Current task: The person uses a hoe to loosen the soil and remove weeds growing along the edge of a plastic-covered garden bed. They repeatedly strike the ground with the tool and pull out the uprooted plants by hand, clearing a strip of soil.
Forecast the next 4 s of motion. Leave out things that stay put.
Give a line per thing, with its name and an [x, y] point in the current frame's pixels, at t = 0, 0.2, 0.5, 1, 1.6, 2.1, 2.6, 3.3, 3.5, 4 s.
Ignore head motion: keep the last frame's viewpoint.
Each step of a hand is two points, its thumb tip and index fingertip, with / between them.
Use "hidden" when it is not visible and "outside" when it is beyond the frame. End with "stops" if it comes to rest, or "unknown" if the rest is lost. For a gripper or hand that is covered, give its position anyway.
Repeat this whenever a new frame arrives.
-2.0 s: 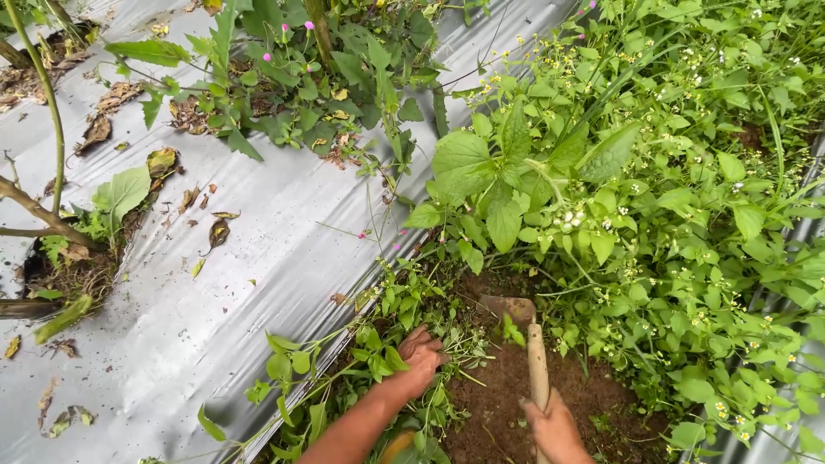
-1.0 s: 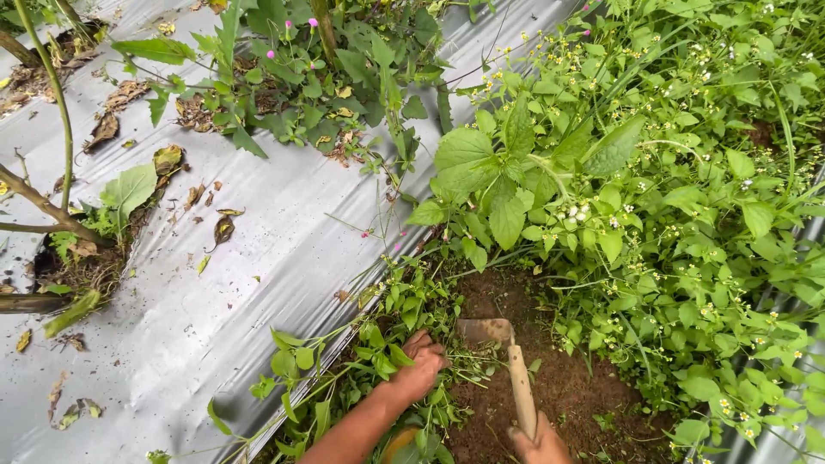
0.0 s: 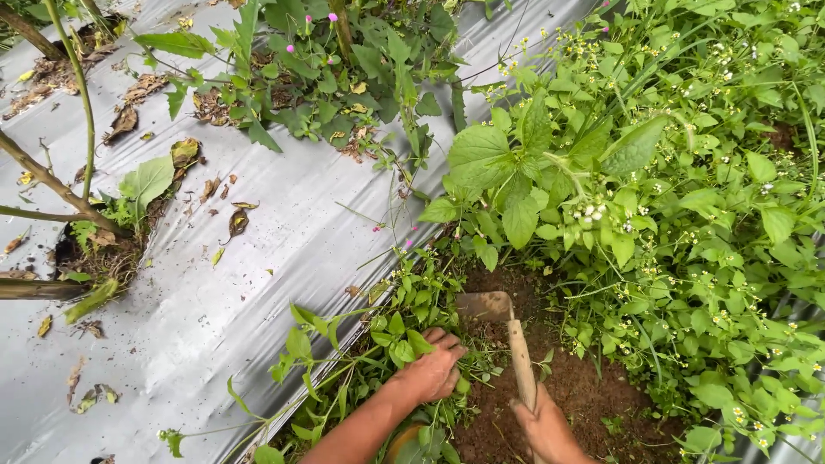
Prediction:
small hoe with wooden handle: [520, 348] [511, 369] [538, 320] [525, 328] [533, 321] [507, 322] [501, 317] [552, 300] [506, 332] [515, 358]
bunch of loose green weeds: [393, 361] [384, 356] [384, 370] [392, 374] [393, 380] [393, 384] [391, 380] [394, 390] stops
left hand: [446, 365]/[436, 359] [436, 353]/[435, 310] [446, 359]/[442, 318] [444, 356]/[433, 334] [432, 357]/[434, 344] [432, 360]/[437, 346] [430, 361]/[436, 347] [430, 361]/[438, 350] [430, 372]/[442, 360] [457, 389]/[447, 358]
right hand: [513, 402]/[525, 387] [510, 429]/[526, 409] [522, 375]/[530, 368] [523, 384]/[532, 373] [531, 373]/[538, 362] [525, 365]/[527, 346] [524, 363]/[524, 348] [525, 346]/[531, 332] [522, 381]/[528, 358] [515, 418]/[518, 399]

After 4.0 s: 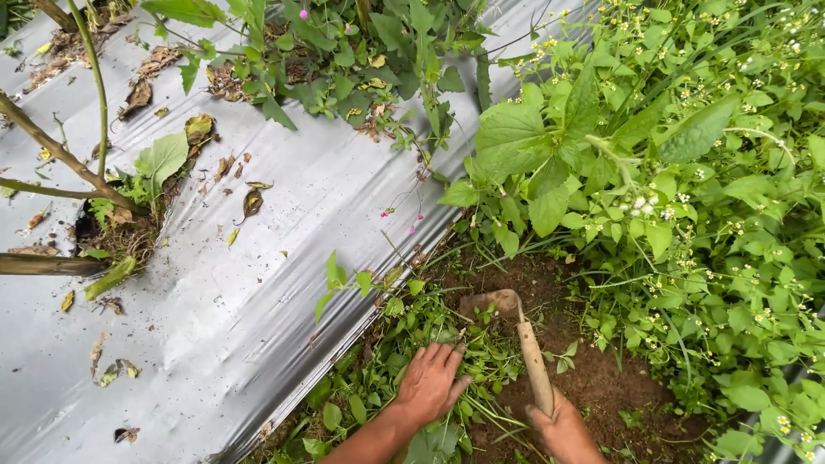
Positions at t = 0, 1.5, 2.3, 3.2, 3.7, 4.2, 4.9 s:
small hoe with wooden handle: [531, 349] [521, 326] [540, 307] [513, 354] [497, 330] [495, 322] [528, 322]
bunch of loose green weeds: [406, 380] [397, 367] [400, 379] [396, 394] [395, 394] [396, 387] [406, 397]
left hand: [470, 379]/[461, 347] [443, 336]/[450, 314] [430, 334]/[431, 326] [401, 378]/[437, 361] [410, 383]/[439, 357] [420, 392]/[437, 354] [440, 396]/[449, 381]
right hand: [529, 411]/[533, 391] [516, 382]/[527, 364] [527, 363]/[543, 342] [543, 391]/[544, 380] [532, 355]/[529, 340] [531, 345]/[529, 335] [544, 366]/[548, 335]

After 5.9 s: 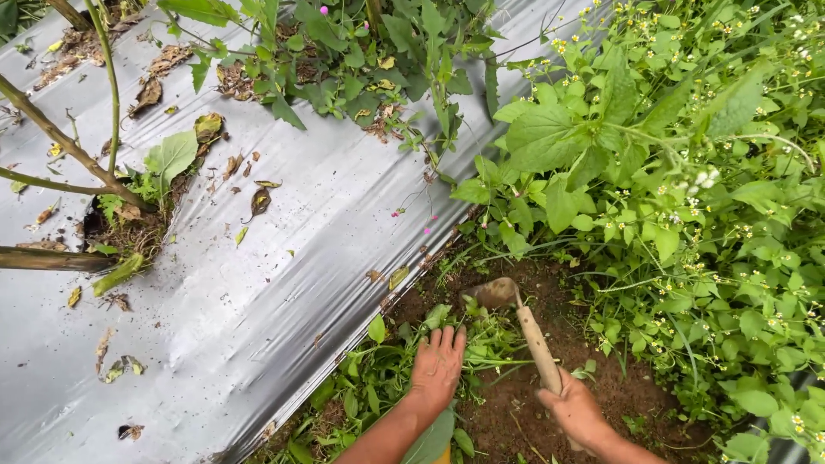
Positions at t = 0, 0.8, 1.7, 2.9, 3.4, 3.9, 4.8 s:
small hoe with wooden handle: [534, 336] [561, 319] [563, 316] [604, 256] [610, 250] [566, 276] [562, 329]
tall broad-leaved weed: [603, 135] [603, 135] [449, 121] hidden hidden hidden hidden
bunch of loose green weeds: [412, 376] [419, 369] [458, 355] [458, 355] [458, 355] [458, 355] [431, 363]
left hand: [445, 360]/[460, 329] [475, 372]/[460, 321] [480, 233]/[498, 223] [485, 283]/[486, 286] [482, 286]/[482, 286] [481, 297]/[481, 292] [472, 344]/[475, 361]
right hand: [541, 392]/[544, 370] [545, 361]/[550, 355] [558, 357]/[559, 355] [566, 303]/[571, 308] [569, 304]/[575, 304] [565, 324]/[571, 305] [559, 386]/[565, 380]

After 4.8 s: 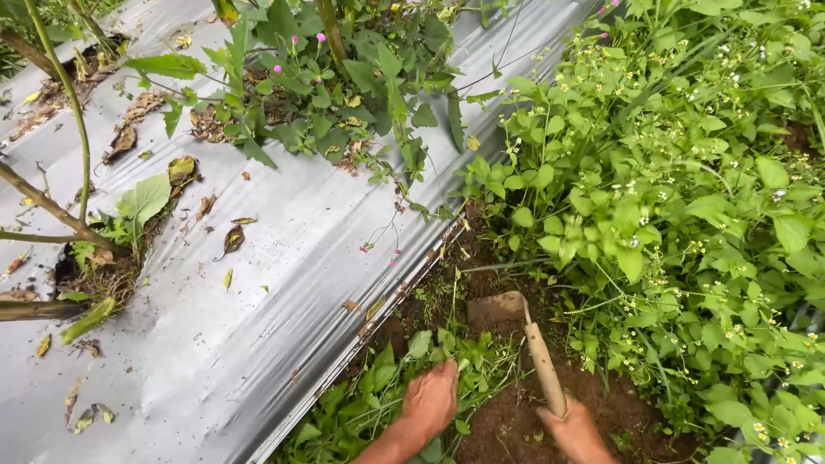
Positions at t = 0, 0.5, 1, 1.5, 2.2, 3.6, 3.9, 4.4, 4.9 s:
small hoe with wooden handle: [539, 349] [539, 327] [522, 298] [534, 294] [534, 329] [537, 335] [525, 351] [574, 384] [619, 400]
bunch of loose green weeds: [406, 393] [410, 393] [410, 393] [410, 393] [409, 397] [409, 397] [404, 399] [409, 404] [465, 371]
left hand: [449, 371]/[454, 388] [468, 305]/[449, 302] [452, 304]/[446, 299] [450, 315]/[460, 320] [453, 351]/[456, 348] [470, 376]/[466, 347] [481, 379]/[473, 341] [485, 388]/[481, 355] [513, 363]/[538, 357]
right hand: [539, 408]/[545, 402] [536, 385]/[548, 368] [522, 349]/[531, 331] [527, 351]/[544, 328] [540, 386]/[546, 368] [542, 388]/[554, 368] [530, 408]/[537, 397] [560, 445]/[565, 446] [588, 441]/[598, 454]

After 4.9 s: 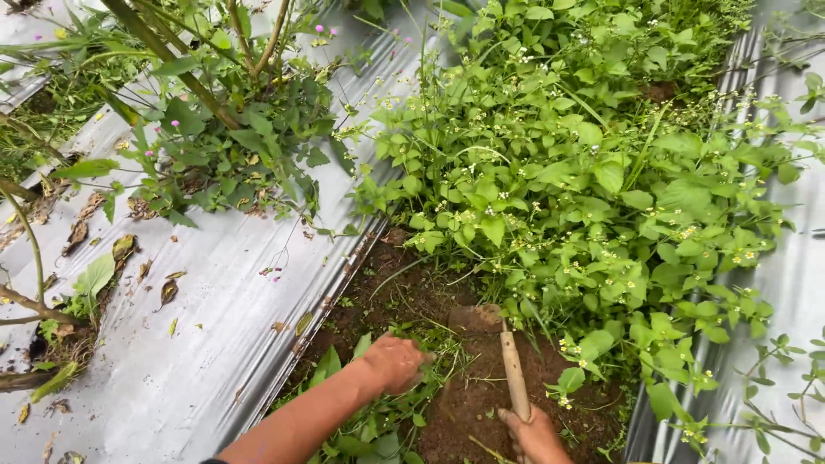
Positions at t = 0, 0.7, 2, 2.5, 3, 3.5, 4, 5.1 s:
small hoe with wooden handle: [512, 361] [521, 363] [636, 431] [666, 396] [611, 376] [617, 433] [614, 424] [586, 393]
bunch of loose green weeds: [367, 400] [418, 362] hidden hidden hidden hidden hidden hidden
clump of weeds with tiny flowers: [683, 264] [683, 264] [683, 264] [622, 202] [528, 198] [572, 192] [571, 209] [568, 195]
left hand: [412, 370]/[435, 354] [499, 325]/[498, 324] [528, 347]/[522, 340] [570, 342]/[623, 286] [553, 327]/[562, 298] [597, 360]/[605, 315] [552, 357]/[576, 338] [541, 291]/[577, 297]
right hand: [499, 410]/[510, 417] [503, 405]/[512, 409] outside [608, 411]/[627, 436] [567, 409]/[591, 420] [556, 445]/outside [557, 444]/[584, 463] [542, 420]/[561, 435]

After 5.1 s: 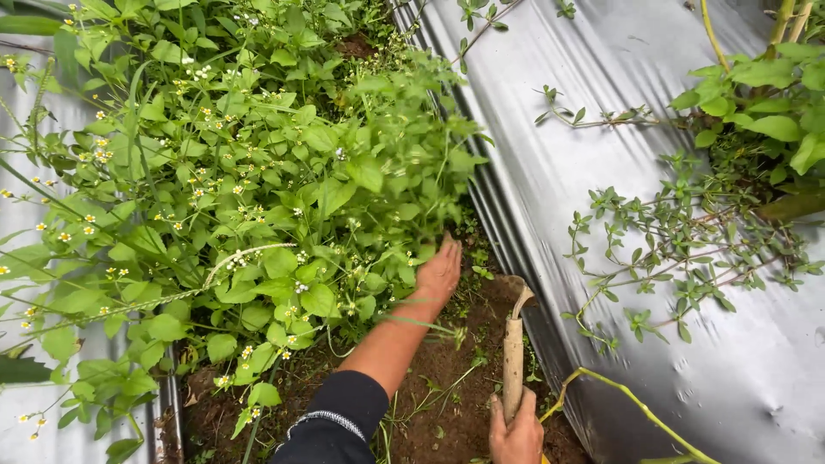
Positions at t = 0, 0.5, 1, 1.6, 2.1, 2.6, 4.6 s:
small hoe with wooden handle: [514, 343] [502, 343] [497, 335] [489, 285] [504, 297] [501, 328] [491, 306]
clump of weeds with tiny flowers: [400, 174] [365, 190] [364, 194] [356, 216] [352, 217] [353, 221] [346, 217]
left hand: [431, 264]/[463, 249] [430, 274]/[443, 260] [416, 272]/[428, 255] [414, 278]/[420, 274] [425, 295]/[438, 281] [426, 314]/[430, 313] [429, 331]/[424, 301]
right hand: [495, 396]/[516, 394] [487, 398]/[506, 400] [486, 386]/[502, 392] [481, 339]/[497, 342] [489, 353]/[506, 355] [489, 382]/[505, 387] [476, 355]/[486, 364]

